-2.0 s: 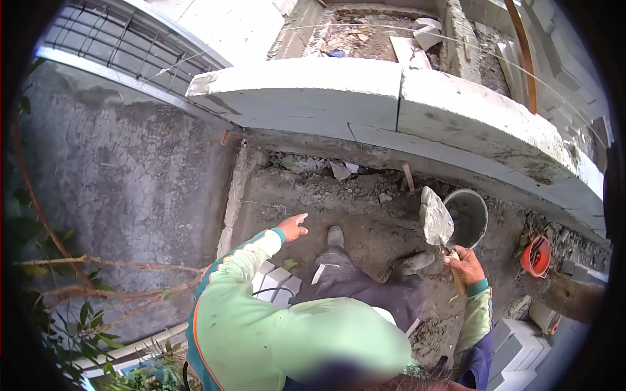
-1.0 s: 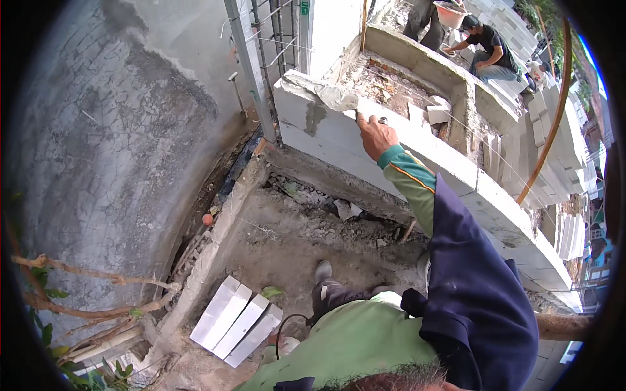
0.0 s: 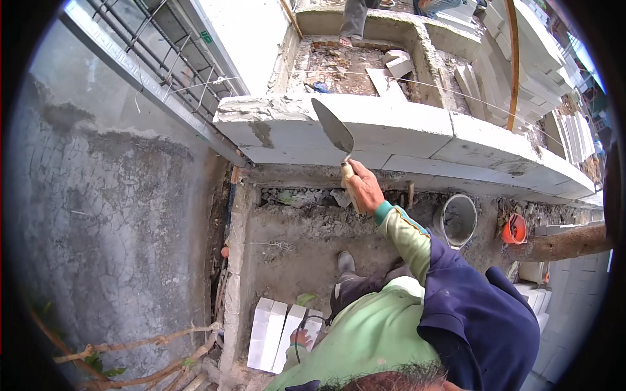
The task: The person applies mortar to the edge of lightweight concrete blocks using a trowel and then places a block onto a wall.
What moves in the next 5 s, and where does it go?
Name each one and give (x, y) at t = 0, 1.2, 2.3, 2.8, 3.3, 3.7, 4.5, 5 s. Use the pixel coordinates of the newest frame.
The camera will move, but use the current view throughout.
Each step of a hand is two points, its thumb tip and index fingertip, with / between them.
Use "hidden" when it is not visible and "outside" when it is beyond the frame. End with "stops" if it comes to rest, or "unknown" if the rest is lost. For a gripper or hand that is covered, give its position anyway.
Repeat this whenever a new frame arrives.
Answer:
steel trowel with wooden handle: (339, 142) (449, 232) (469, 195) (319, 100) (405, 121) (354, 111) (409, 113) (453, 141)
left hand: (300, 329)/(298, 324) (307, 348)/(295, 342) (320, 310)/(316, 307) (321, 325)/(318, 322) (314, 323)/(312, 317) (280, 280)/(271, 273) (306, 302)/(300, 296) (295, 322)/(293, 318)
right hand: (349, 171)/(343, 158) (449, 238)/(450, 237) (483, 213)/(482, 214) (352, 112)/(350, 105) (426, 150)/(417, 130) (374, 137)/(368, 123) (429, 141)/(427, 129) (458, 173)/(459, 160)

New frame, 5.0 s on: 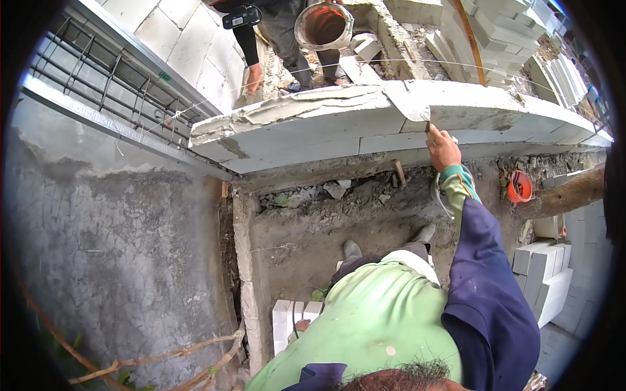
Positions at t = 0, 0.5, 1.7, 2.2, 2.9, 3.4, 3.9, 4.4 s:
steel trowel with wooden handle: (415, 109) (338, 162) (440, 202) (451, 198) (410, 91) (395, 96) (465, 114) (421, 97)
left hand: (307, 318)/(306, 314) (277, 278)/(270, 273) (311, 343)/(301, 342) (314, 325)/(306, 323) (317, 279)/(311, 272) (309, 290)/(308, 285) (311, 280)/(305, 275) (307, 262)/(301, 256)
right hand: (427, 141)/(426, 127) (353, 188)/(353, 167) (439, 214)/(439, 215) (457, 216)/(455, 215) (444, 113)/(440, 105) (427, 116)/(418, 104) (479, 138)/(479, 126) (441, 122)/(437, 107)

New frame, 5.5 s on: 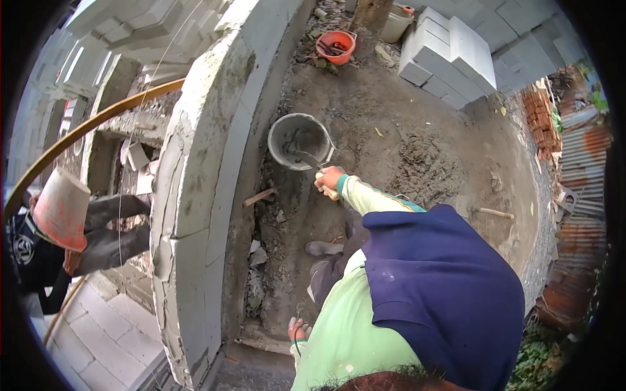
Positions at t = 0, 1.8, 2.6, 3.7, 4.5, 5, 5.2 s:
white lightweight concrete block: hidden (403, 299) (403, 299) (408, 302) (394, 306) (331, 329) (292, 362)
left hand: (298, 320)/(294, 316) (537, 47)/(542, 50) (402, 122)/(400, 118) (408, 280)/(411, 285) (413, 273)/(412, 278) (354, 313)/(339, 297) (315, 339)/(299, 324)

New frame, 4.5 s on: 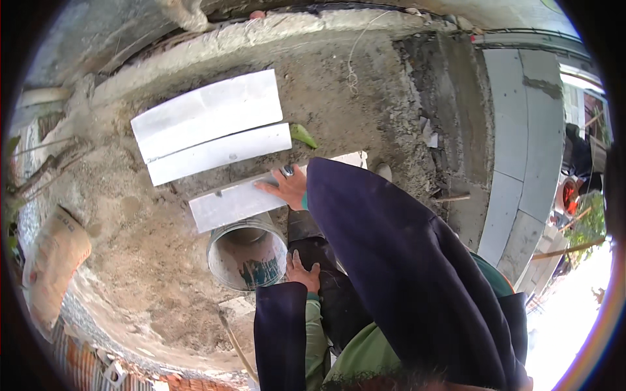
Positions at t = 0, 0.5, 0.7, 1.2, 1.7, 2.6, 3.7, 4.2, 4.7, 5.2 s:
white lightweight concrete block: (274, 192) (479, 196) (549, 202) hidden hidden (575, 123) (576, 155) (577, 152) (579, 129) (579, 114)
left hand: (316, 264)/(295, 250) (441, 214)/(433, 201) (522, 217)/(513, 205) (605, 206)/(598, 200) (578, 147)/(569, 146) (562, 140)/(547, 129) (573, 129)/(562, 127) (571, 138)/(559, 126) (515, 116)/(504, 95) (288, 61)/(270, 53)
right hand: (287, 193)/(257, 183) (499, 235)/(505, 191) (555, 251)/(577, 215) unknown

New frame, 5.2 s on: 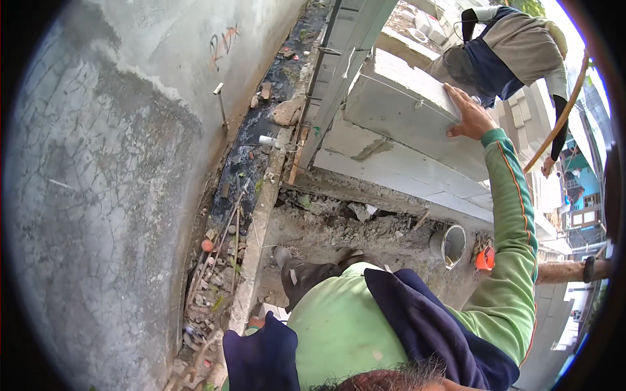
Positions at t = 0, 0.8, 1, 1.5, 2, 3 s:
white lightweight concrete block: (421, 117) (426, 119) (425, 118) (419, 115) (437, 126) (437, 126)
left hand: (264, 314)/(253, 314) (275, 171)/(261, 141) (318, 140)/(303, 107) (317, 164)/(306, 136) (309, 165)/(295, 136) (342, 151)/(332, 122)
right hand: (453, 134)/(449, 85) (444, 128)/(441, 84) (444, 125)/(440, 81) (442, 128)/(438, 82) (411, 189)/(420, 170) (384, 266)/(389, 260)

